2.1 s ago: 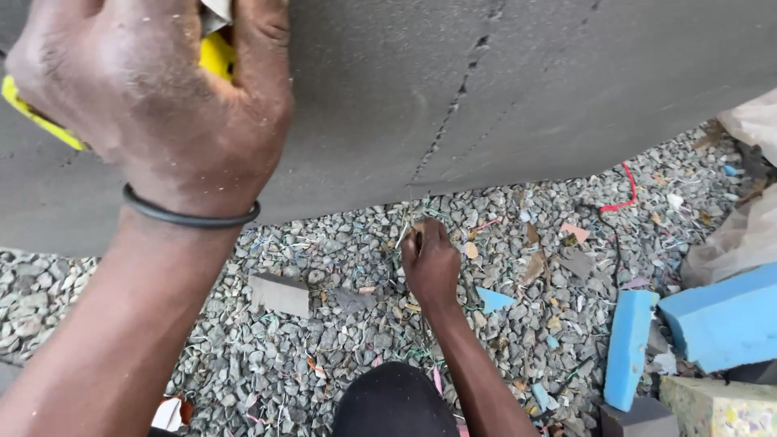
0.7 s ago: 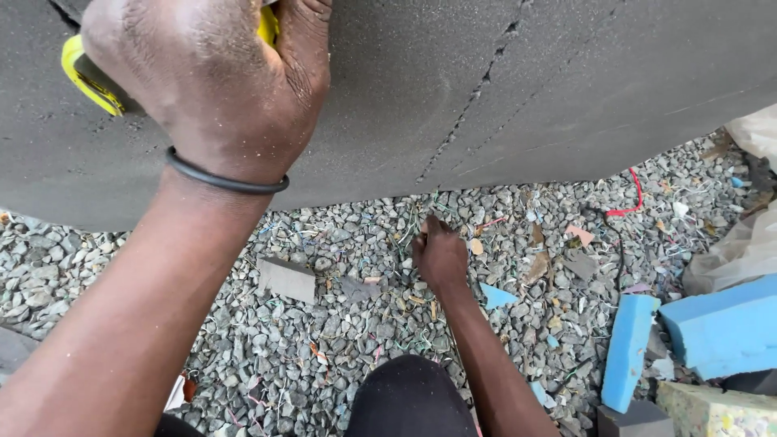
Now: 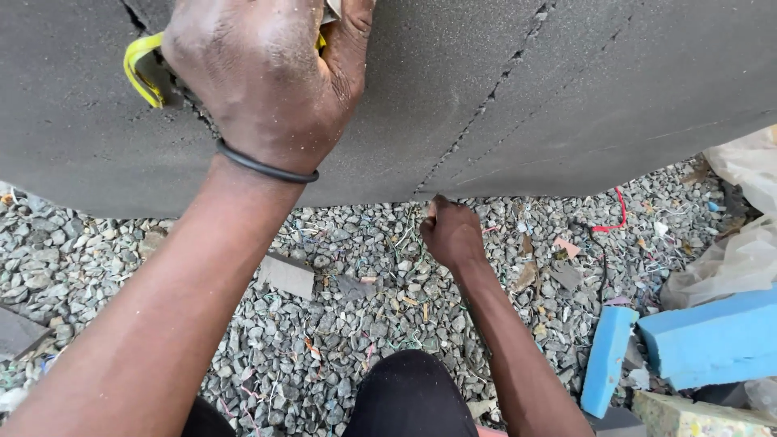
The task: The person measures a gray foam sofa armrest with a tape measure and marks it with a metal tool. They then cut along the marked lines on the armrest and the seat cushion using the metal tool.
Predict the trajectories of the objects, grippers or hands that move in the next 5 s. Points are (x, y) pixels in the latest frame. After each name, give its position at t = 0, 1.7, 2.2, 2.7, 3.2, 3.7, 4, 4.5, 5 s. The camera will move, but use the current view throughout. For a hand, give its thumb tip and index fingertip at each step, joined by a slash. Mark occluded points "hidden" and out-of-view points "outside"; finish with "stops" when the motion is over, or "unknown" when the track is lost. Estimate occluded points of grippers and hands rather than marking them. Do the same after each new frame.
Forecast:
yellow tape measure: (322, 34) (295, 38) outside outside outside outside outside outside outside
long thin metal blade: (432, 216) hidden hidden hidden outside outside outside outside outside
left hand: outside/(295, 21) outside/(338, 21) outside outside outside outside outside outside outside

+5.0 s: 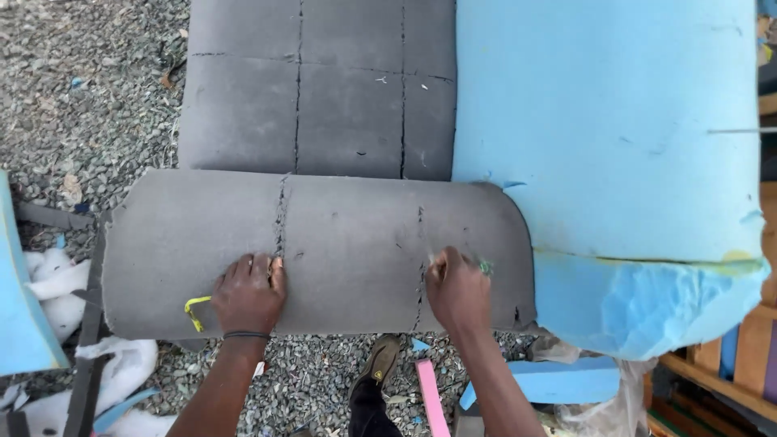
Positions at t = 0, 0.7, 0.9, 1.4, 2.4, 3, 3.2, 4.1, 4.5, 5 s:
yellow tape measure: (265, 274) (265, 277) (267, 277) (266, 278) (264, 273) (302, 312) (307, 286) (270, 198) stops
long thin metal blade: (438, 269) (439, 244) (440, 280) (436, 273) (417, 314) (361, 270) (365, 257) (413, 170) (410, 183) (415, 187)
left hand: (277, 260)/(265, 263) (279, 262)/(267, 267) (278, 264)/(266, 268) (276, 264)/(265, 269) (276, 259)/(269, 266) (329, 240)/(337, 249) (357, 225)/(343, 210) (297, 191)/(295, 189) (293, 194)/(294, 192) (296, 198)/(297, 196)
right hand: (434, 270)/(440, 273) (436, 245)/(437, 246) (434, 282)/(436, 283) (431, 280)/(434, 281) (414, 313)/(417, 320) (324, 278)/(324, 277) (337, 259)/(331, 251) (407, 174)/(408, 173) (405, 184)/(407, 183) (410, 192)/(410, 197)

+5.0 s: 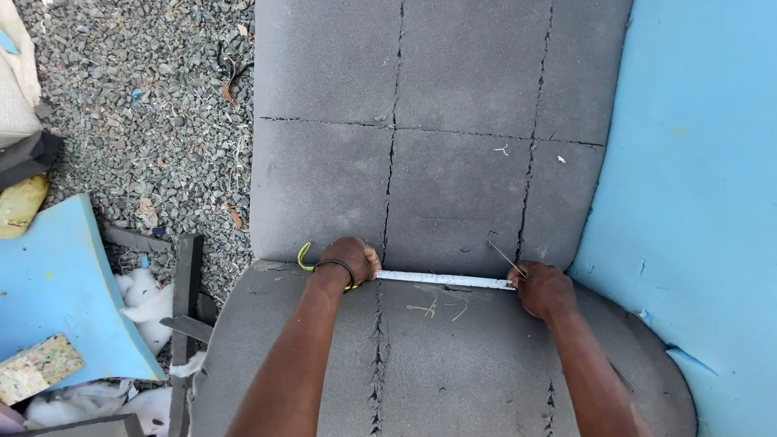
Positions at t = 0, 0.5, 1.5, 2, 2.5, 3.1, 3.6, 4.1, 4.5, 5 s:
yellow tape measure: (352, 279) (353, 281) (349, 281) (351, 281) (353, 281) (348, 290) (356, 314) (351, 314) (347, 315) (332, 334)
long thin metal blade: (520, 271) (559, 256) (623, 277) (621, 283) (625, 285) (603, 357) (599, 365) (591, 381) (599, 386) (600, 382)
left hand: (377, 276)/(377, 271) (376, 277)/(373, 273) (368, 275)/(374, 275) (371, 276)/(376, 274) (371, 277)/(375, 276) (370, 282)/(375, 282) (372, 318)/(378, 321) (376, 319)/(374, 320) (374, 319)/(370, 319) (351, 311)/(351, 304)
right hand: (513, 278)/(510, 280) (561, 256)/(553, 268) (553, 294)/(552, 299) (547, 279)/(551, 292) (551, 284)/(548, 292) (607, 356)/(600, 337) (605, 374)/(597, 354) (595, 386)/(567, 344) (586, 370)/(559, 335) (587, 371)/(560, 336)

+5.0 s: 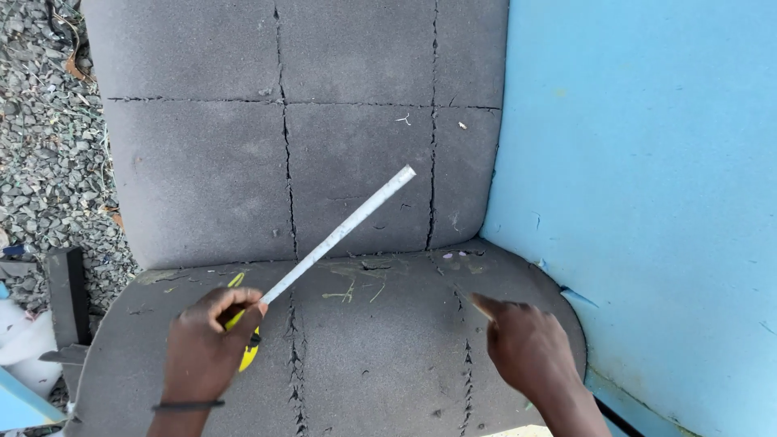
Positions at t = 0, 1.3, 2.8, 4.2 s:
yellow tape measure: (243, 337) (313, 329) (318, 322) (311, 317)
long thin metal blade: (510, 331) (491, 267) (526, 294) (494, 410)
left hand: (262, 308)/(262, 300) (331, 302)/(317, 317) (333, 300)/(319, 312) (326, 299)/(309, 301)
right hand: (498, 324)/(474, 296) (460, 259)/(435, 246) (478, 281)/(453, 268) (494, 414)/(475, 369)

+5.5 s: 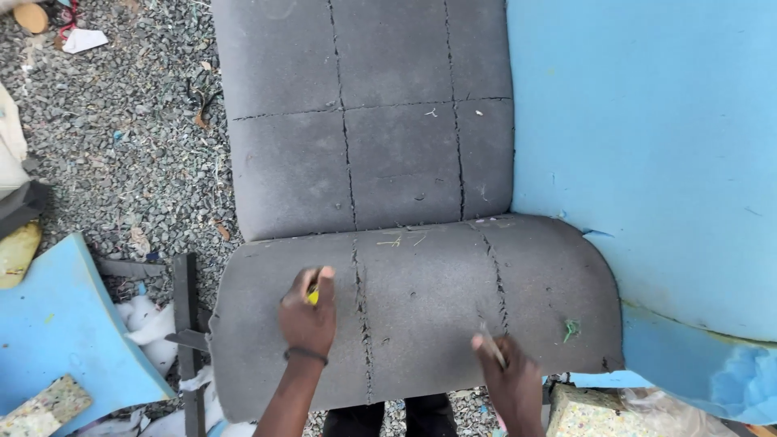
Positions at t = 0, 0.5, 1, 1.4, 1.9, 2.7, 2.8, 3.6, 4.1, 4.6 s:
yellow tape measure: (312, 296) (275, 365) (282, 354) (281, 343) (283, 335) (282, 341) stops
long thin metal blade: (498, 354) (490, 321) (516, 300) (542, 300) (547, 303) (542, 307) (543, 307) (545, 310) (540, 311) (537, 315)
left hand: (325, 275)/(326, 283) (291, 336)/(282, 355) (295, 333)/(280, 352) (292, 323)/(278, 342) (291, 323)/(273, 324) (290, 329)/(279, 333) (290, 329)/(279, 334) (291, 327)/(281, 334) stops
right hand: (475, 340)/(484, 362) (486, 302)/(493, 315) (505, 302)/(517, 304) (538, 288)/(549, 297) (544, 288)/(551, 294) (542, 294)/(550, 298) (542, 293)/(550, 298) (544, 293)/(550, 300) (541, 296)/(546, 307) (528, 304)/(541, 309)

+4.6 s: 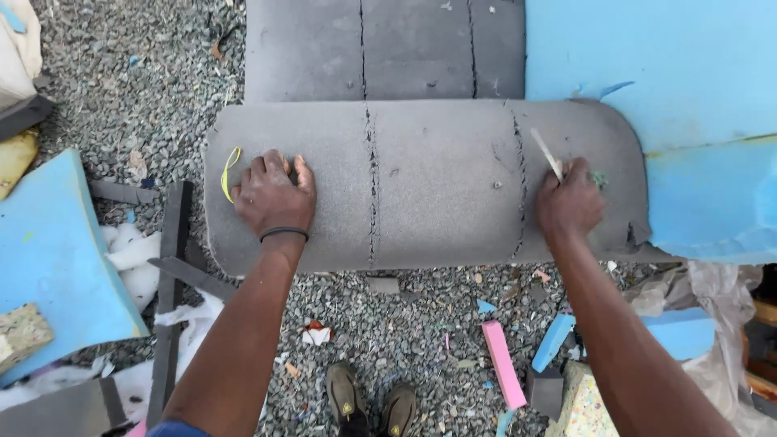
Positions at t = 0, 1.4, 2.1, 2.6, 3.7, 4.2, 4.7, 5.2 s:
yellow tape measure: (287, 174) outside outside (388, 280) (289, 147) stops
long thin metal blade: (560, 176) outside (694, 197) (393, 79) (308, 107) (311, 112) (304, 111) (295, 87)
left hand: (299, 156)/(285, 169) outside (427, 418)/(416, 421) (363, 229)/(350, 220) (269, 122)/(279, 120) (269, 121)/(280, 121) stops
right hand: (550, 162)/(563, 171) outside (606, 174)/(593, 167) (347, 86)/(359, 101) (280, 119)/(292, 130) (282, 122)/(299, 133) (280, 122)/(295, 127) (264, 74)/(290, 108)

